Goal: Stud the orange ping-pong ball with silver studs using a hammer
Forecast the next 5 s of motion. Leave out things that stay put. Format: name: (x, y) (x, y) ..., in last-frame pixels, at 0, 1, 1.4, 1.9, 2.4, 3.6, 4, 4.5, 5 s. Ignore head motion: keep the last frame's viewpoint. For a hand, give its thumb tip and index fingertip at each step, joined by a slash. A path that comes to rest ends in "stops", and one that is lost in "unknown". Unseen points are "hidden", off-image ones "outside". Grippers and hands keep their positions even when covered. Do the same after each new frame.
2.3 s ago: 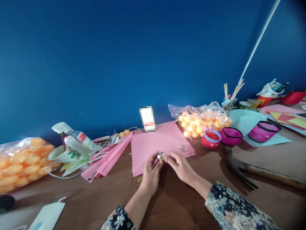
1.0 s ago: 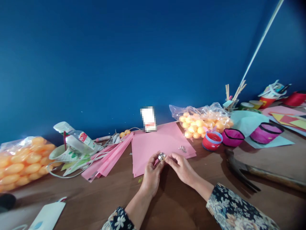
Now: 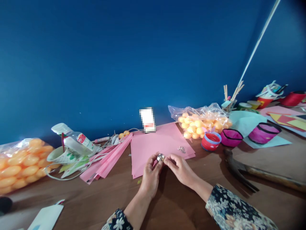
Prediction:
left hand: (161, 161)/(158, 152) (162, 162)/(159, 153) (162, 161)/(161, 153) (160, 160)/(160, 153) (157, 159)/(163, 157) unknown
right hand: (166, 160)/(165, 164) (166, 159)/(167, 165) (166, 158)/(166, 157) (165, 164)/(164, 157) (163, 168)/(162, 157) (163, 166)/(162, 155) (163, 165)/(162, 156) (163, 164)/(162, 153) (162, 166)/(161, 153)

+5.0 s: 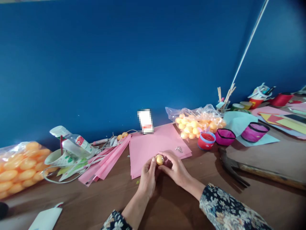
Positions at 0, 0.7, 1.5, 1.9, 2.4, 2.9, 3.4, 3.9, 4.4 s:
orange ping-pong ball with silver studs: (160, 159) (161, 162) (163, 166) stops
claw hammer with wooden handle: (250, 169) (250, 169) (224, 187) (201, 202) (192, 197) (198, 191) stops
left hand: (156, 159)/(161, 155) (166, 166)/(160, 154) (167, 170)/(161, 158) (168, 173)/(163, 159) (169, 173)/(164, 160) (168, 173)/(164, 159) (168, 173)/(163, 158) (164, 171)/(161, 157) (164, 171)/(162, 162)
right hand: (160, 165)/(159, 153) (244, 168)/(237, 156) unknown

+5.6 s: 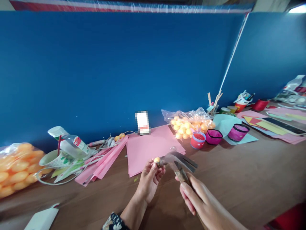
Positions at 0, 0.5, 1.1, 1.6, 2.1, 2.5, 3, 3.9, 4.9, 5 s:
claw hammer with wooden handle: (183, 178) (188, 177) (186, 178) (188, 179) (186, 181) (183, 181) (187, 179) (216, 178) (240, 163) (240, 163)
left hand: (156, 163)/(157, 158) (156, 163)/(157, 153) (158, 165)/(158, 158) (159, 166)/(155, 154) (157, 164)/(156, 158) (159, 166)/(156, 161) (164, 168)/(160, 158) (159, 164)/(156, 156) stops
right hand: (185, 182)/(180, 182) (186, 182)/(182, 188) (186, 182)/(181, 188) (188, 184)/(181, 184) (186, 187)/(180, 184) (184, 186)/(179, 186) (186, 188)/(183, 192) (213, 179)/(208, 173) (209, 158)/(202, 154) (193, 156)/(188, 155)

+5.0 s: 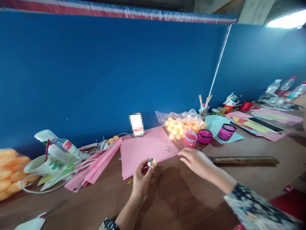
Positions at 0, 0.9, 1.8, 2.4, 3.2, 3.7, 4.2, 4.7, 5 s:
right hand: (184, 156)/(180, 155) (170, 152)/(166, 151) (166, 148)/(166, 148) (160, 154)/(161, 154) (153, 165)/(154, 167) stops

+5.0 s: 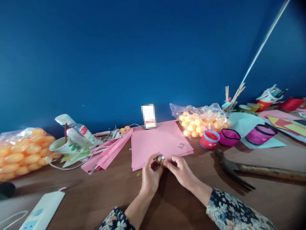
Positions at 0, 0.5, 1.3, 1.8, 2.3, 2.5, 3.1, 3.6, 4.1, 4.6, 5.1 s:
right hand: (165, 161)/(165, 166) (166, 161)/(165, 166) (165, 162)/(165, 166) (164, 162)/(164, 166) (165, 162)/(165, 165) (165, 162)/(165, 165) (165, 162)/(165, 164) (166, 159)/(165, 157) (165, 162)/(164, 155) (167, 162)/(163, 154) (167, 164)/(165, 156)

